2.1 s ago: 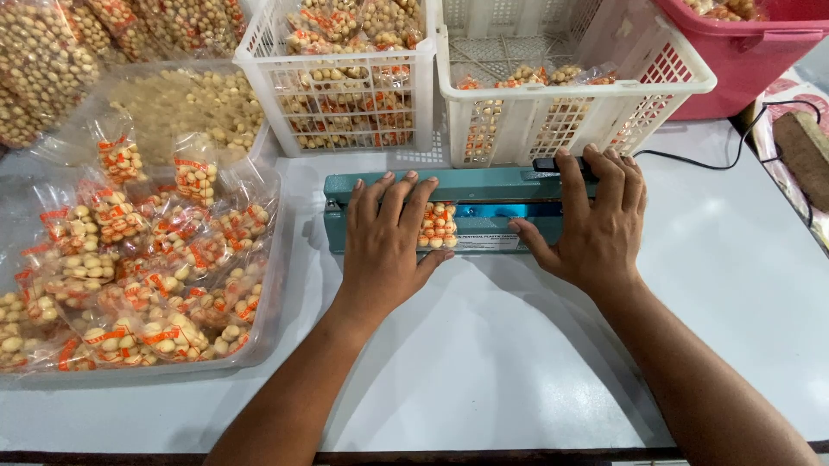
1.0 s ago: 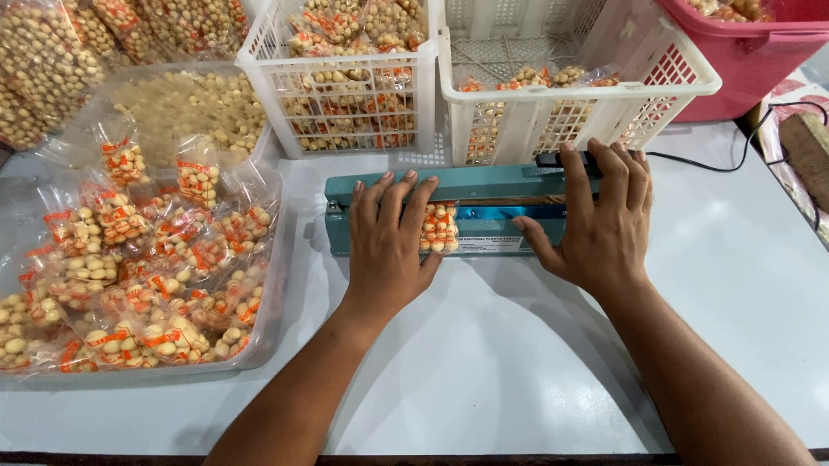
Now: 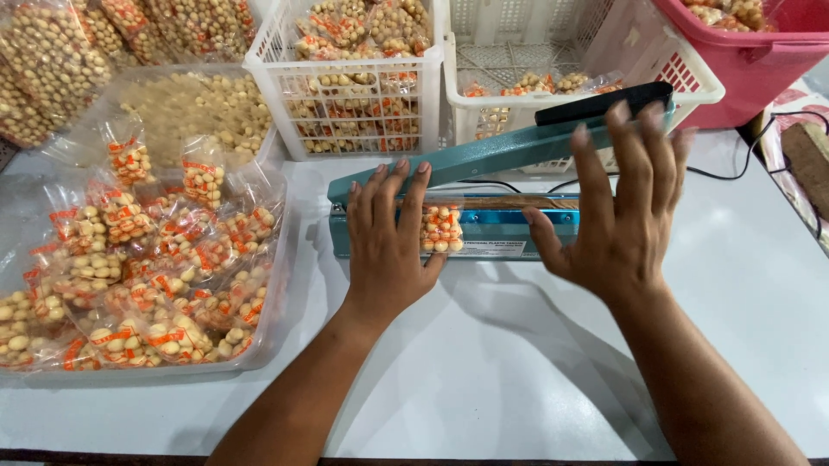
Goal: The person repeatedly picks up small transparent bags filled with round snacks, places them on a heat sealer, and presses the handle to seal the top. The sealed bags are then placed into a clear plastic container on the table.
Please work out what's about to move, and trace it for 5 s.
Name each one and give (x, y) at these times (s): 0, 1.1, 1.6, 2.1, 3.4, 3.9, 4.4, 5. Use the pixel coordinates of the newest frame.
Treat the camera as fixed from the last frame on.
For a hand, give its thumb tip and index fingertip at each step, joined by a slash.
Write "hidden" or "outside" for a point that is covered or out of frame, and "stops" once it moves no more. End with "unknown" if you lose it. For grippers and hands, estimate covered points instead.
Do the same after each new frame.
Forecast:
small clear bag of round snacks: (442, 228) (430, 222) (455, 230) (470, 245) (473, 237) (469, 230) (786, 135) hidden
left hand: (448, 245)/(423, 169) (436, 242)/(417, 209) (457, 266)/(405, 206) (458, 245)/(454, 234) (466, 251)/(455, 225) (456, 244)/(448, 232) (457, 247)/(453, 232) (451, 244)/(446, 225)
right hand: (528, 205)/(579, 135) (429, 207)/(440, 219) (461, 241)/(465, 239) (473, 270)/(479, 250) (485, 263)/(493, 248) (483, 253)/(484, 243) (801, 165)/(814, 160) (711, 50)/(706, 47)

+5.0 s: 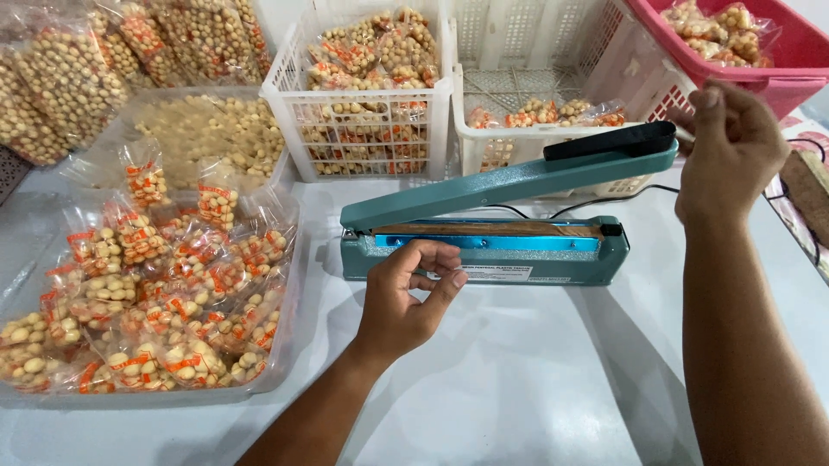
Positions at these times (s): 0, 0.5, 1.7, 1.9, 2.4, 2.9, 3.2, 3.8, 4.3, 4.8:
small clear bag of round snacks: (95, 283) (95, 283) (95, 283) (105, 288) (238, 225) (505, 289) (500, 282) (467, 270) stops
left hand: (464, 276)/(457, 256) (415, 268)/(406, 246) (63, 298)/(107, 292) (73, 261)/(91, 265) (208, 208)/(231, 192) (502, 272)/(540, 246) (515, 316)/(507, 256) (473, 289)/(461, 253) (481, 307)/(467, 256) (479, 303)/(467, 261)
right hand: (710, 91)/(705, 88) (591, 255)/(585, 250) (474, 358)/(464, 336) (473, 358)/(461, 335) (468, 345)/(467, 319) (494, 311)/(486, 293) (491, 307)/(496, 274) (484, 304)/(490, 270) (487, 300)/(488, 270) (492, 298)/(496, 279)

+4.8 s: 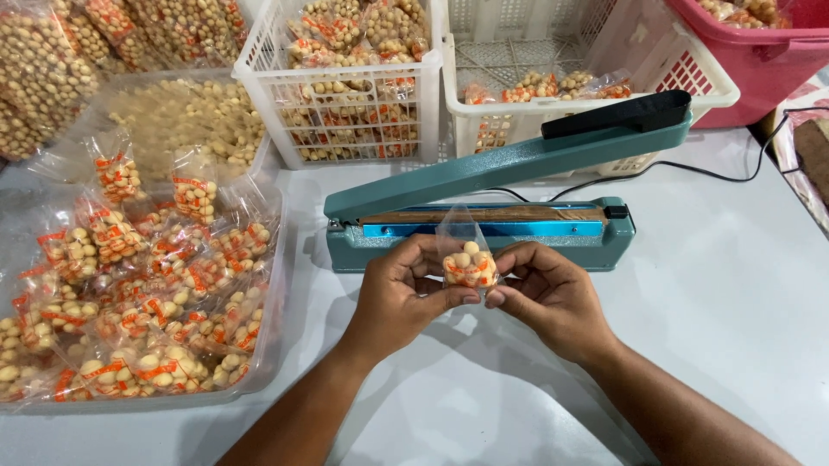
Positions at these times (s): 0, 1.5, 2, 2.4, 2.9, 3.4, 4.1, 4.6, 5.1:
small clear bag of round snacks: (468, 263) (473, 253) (483, 265) (480, 273) (483, 283) (483, 280) (485, 289) (483, 289) (477, 288)
left hand: (476, 298)/(463, 252) (470, 279)/(469, 258) (477, 286)/(480, 261) (480, 286)/(476, 264) (475, 283)/(473, 272) (471, 274)/(468, 267) (493, 312)/(483, 268) (480, 286)/(479, 278) (462, 267)/(470, 266)
right hand: (491, 291)/(494, 270) (506, 277)/(504, 275) (494, 296)/(504, 259) (487, 292)/(490, 260) (497, 281)/(490, 263) (501, 276)/(497, 266) (510, 268)/(498, 266) (495, 282)/(490, 267) (498, 273)/(495, 265)

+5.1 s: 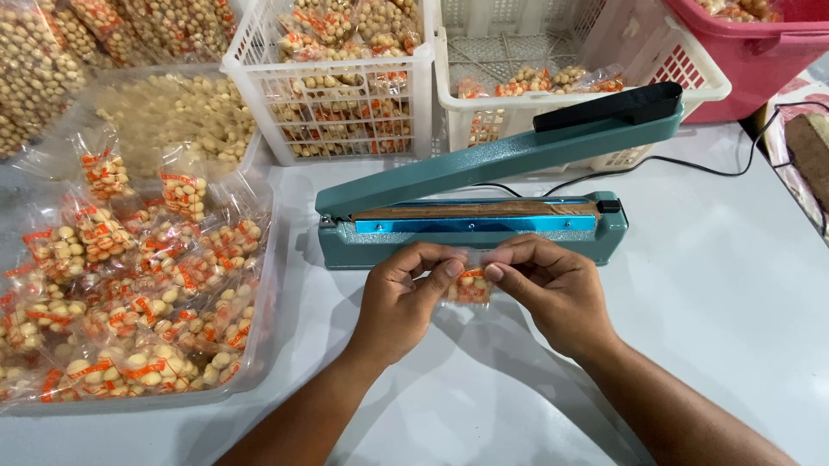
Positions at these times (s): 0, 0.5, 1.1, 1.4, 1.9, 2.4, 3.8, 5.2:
left hand: (454, 262)/(462, 261) (451, 258)/(455, 257) (447, 257)/(454, 262) (445, 260)/(453, 261) (459, 264)/(457, 265) (471, 277)/(465, 266) (447, 258)/(454, 275) (447, 272)/(441, 265)
right hand: (490, 268)/(488, 260) (495, 261)/(491, 259) (497, 257)/(486, 263) (496, 259)/(489, 270) (476, 275)/(476, 258) (484, 274)/(481, 271) (495, 253)/(488, 278) (500, 268)/(508, 271)

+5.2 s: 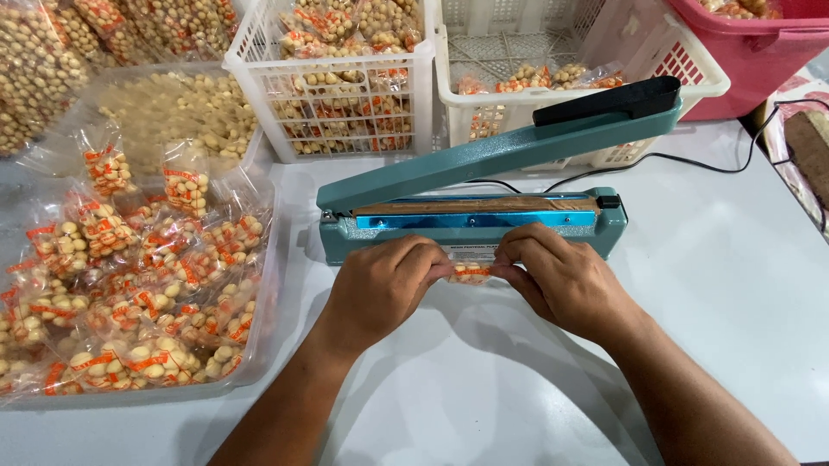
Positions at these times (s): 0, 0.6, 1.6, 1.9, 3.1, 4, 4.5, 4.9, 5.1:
small clear bag of round snacks: (471, 271) (470, 292) (468, 280) (467, 276) (467, 261) (467, 278) (468, 271) stops
left hand: (447, 267)/(442, 259) (446, 263)/(448, 287) (440, 251)/(449, 273) (451, 255)/(452, 270) (448, 253)/(446, 250) (441, 263)/(447, 271) (447, 257)/(444, 269) (446, 252)/(448, 258) (444, 248)/(449, 259)
right hand: (501, 262)/(509, 266) (502, 266)/(495, 282) (499, 241)/(487, 265) (500, 243)/(488, 266) (496, 257)/(498, 257) (497, 261)/(505, 266) (498, 256)/(508, 266) (498, 257)/(514, 248) (497, 255)/(527, 252)

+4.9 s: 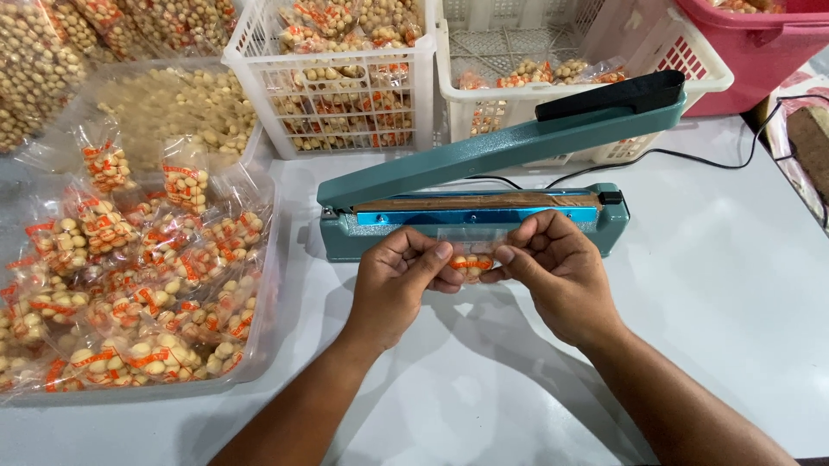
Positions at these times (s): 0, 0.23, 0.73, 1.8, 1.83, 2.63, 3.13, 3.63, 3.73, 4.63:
teal heat sealer arm with black handle: (501, 146) (501, 146) (501, 146) (501, 146) (501, 146) (501, 146) (501, 149) (483, 173) (474, 181) (471, 190)
small clear bag of round snacks: (471, 261) (471, 264) (466, 277) (468, 267) (467, 266) (438, 233) stops
left hand: (447, 248)/(449, 253) (445, 243)/(451, 254) (445, 248)/(440, 250) (469, 286)/(456, 265) (469, 284)/(455, 263) (440, 236)/(404, 247) (436, 231)/(395, 250) (435, 226)/(400, 248) stops
right hand: (499, 253)/(515, 243) (498, 250)/(528, 248) (502, 249)/(536, 249) (498, 241)/(529, 241) (498, 240)/(529, 240) (566, 212)/(581, 202) (561, 162)/(600, 73) (542, 199)/(589, 119) (540, 205)/(584, 131) (525, 231)/(580, 152)

